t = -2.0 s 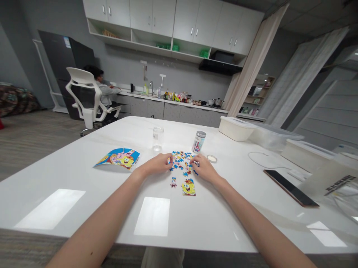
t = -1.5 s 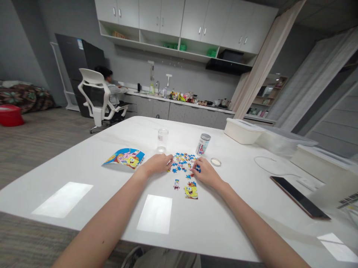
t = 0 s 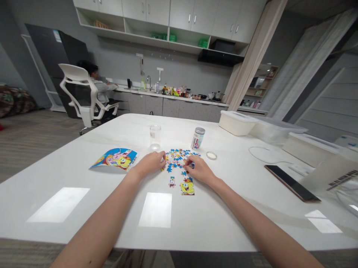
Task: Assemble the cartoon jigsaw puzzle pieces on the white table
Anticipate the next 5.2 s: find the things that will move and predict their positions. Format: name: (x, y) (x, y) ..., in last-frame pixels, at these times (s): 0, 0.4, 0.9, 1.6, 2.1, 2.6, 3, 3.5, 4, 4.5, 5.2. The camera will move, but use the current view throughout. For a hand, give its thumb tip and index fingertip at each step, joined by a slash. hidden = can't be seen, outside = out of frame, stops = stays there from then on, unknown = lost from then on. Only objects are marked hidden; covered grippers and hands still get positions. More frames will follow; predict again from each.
left hand: (164, 161)/(164, 159) (169, 161)/(167, 156) (170, 161)/(169, 159) (177, 167)/(175, 164) (171, 163)/(168, 162) (179, 170)/(182, 168) (181, 172)/(187, 172) (180, 171)/(185, 170) (179, 172)/(179, 171) (162, 157)/(161, 159) (157, 155)/(155, 157)
right hand: (186, 166)/(186, 167) (187, 165)/(185, 166) (201, 158)/(197, 159) (186, 167)/(185, 161) (194, 161)/(191, 161) (197, 163)/(193, 165) (196, 173)/(194, 169) (202, 159)/(200, 161) (209, 156)/(207, 158) (207, 157)/(205, 160) (198, 154)/(195, 152)

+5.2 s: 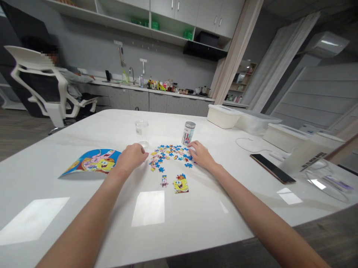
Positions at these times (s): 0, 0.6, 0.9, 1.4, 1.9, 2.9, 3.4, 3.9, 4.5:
small blue jigsaw piece: hidden hidden hidden (188, 149) (188, 147) (178, 171) stops
left hand: (146, 154)/(143, 157) (158, 159)/(157, 161) (162, 162)/(161, 162) (162, 161)/(160, 161) (163, 162)/(161, 162) (176, 192)/(180, 180) (176, 192)/(178, 183) (176, 191)/(179, 184) (175, 188)/(177, 179)
right hand: (190, 150)/(186, 148) (183, 153)/(180, 152) (185, 153)/(183, 153) (188, 151)/(185, 150) (188, 149)/(185, 147) (178, 173)/(177, 170) stops

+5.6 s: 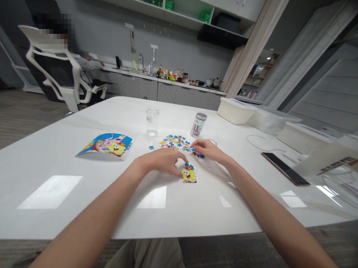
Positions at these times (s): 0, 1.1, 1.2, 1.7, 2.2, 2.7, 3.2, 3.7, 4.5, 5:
left hand: (182, 176)/(187, 164) (179, 161)/(178, 161) (178, 162)/(178, 161) (178, 162)/(178, 161) (178, 162)/(178, 162) (177, 162)/(177, 162) (152, 143)/(153, 146) (159, 148)/(161, 149) (153, 149)/(154, 149) (168, 146)/(167, 145)
right hand: (193, 148)/(190, 149) (204, 152)/(202, 151) (203, 152)/(202, 151) (205, 150)/(202, 150) (193, 152)/(192, 151) (193, 151)/(193, 152) (198, 146)/(194, 147) (197, 148)/(193, 148) (196, 148)/(193, 149) (206, 144)/(204, 144)

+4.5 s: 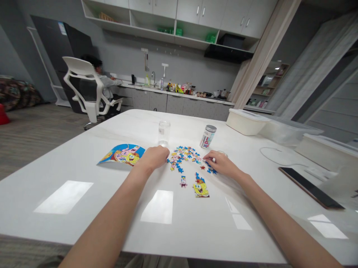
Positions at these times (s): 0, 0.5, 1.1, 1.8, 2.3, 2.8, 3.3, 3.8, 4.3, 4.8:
pile of loose jigsaw pieces: (187, 157) (192, 157) (191, 157) (189, 155) (188, 153) (184, 153) (185, 150) (182, 153) (188, 156) (190, 158)
left hand: (164, 159)/(165, 160) (179, 157)/(178, 156) (183, 165)/(181, 155) (182, 162)/(178, 153) (183, 160)/(184, 151) (182, 160)/(182, 151) (182, 158)/(183, 151) (178, 157)/(184, 155) (183, 157)/(186, 153) (184, 157)/(184, 154)
right hand: (207, 159)/(203, 161) (216, 156)/(214, 155) (206, 158)/(203, 152) (200, 164)/(197, 155) (191, 162)/(191, 153) (185, 153)/(182, 147) (180, 146)/(181, 138) (179, 147)/(180, 141) (192, 140)/(185, 139) (204, 137)/(190, 136)

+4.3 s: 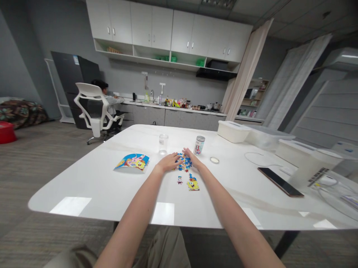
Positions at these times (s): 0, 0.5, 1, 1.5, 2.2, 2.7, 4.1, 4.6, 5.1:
left hand: (180, 164)/(183, 160) (181, 163)/(181, 161) (179, 160)/(180, 159) (179, 161)/(181, 160) (172, 159)/(175, 158) (173, 159)/(177, 158) (181, 170)/(178, 158) (177, 161)/(175, 157) (174, 161)/(171, 161)
right hand: (187, 148)/(182, 148) (196, 146)/(185, 146) (183, 169)/(182, 154) (183, 164)/(181, 158) (188, 167)/(186, 162) (189, 164)/(186, 161) (186, 164)/(186, 162) (187, 167)/(187, 166) (186, 169)/(186, 167)

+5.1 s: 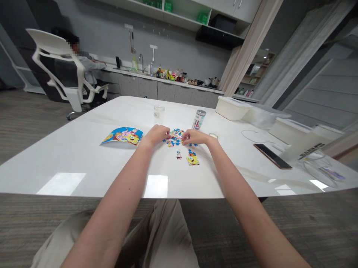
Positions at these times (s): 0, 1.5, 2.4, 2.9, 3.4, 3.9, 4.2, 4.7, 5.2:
left hand: (170, 136)/(167, 136) (172, 136)/(171, 137) (174, 139)/(173, 138) (174, 135)/(174, 136) (172, 135)/(175, 135) (169, 134)/(172, 132) (165, 131)/(166, 130) (164, 132)/(165, 130) (161, 132)/(162, 127)
right hand: (183, 145)/(183, 143) (185, 142)/(182, 142) (185, 142)/(182, 140) (181, 138)/(178, 138) (182, 138)/(180, 139) (176, 144)/(176, 143) (171, 150)/(174, 149) (177, 141)/(174, 142) (180, 137)/(176, 139)

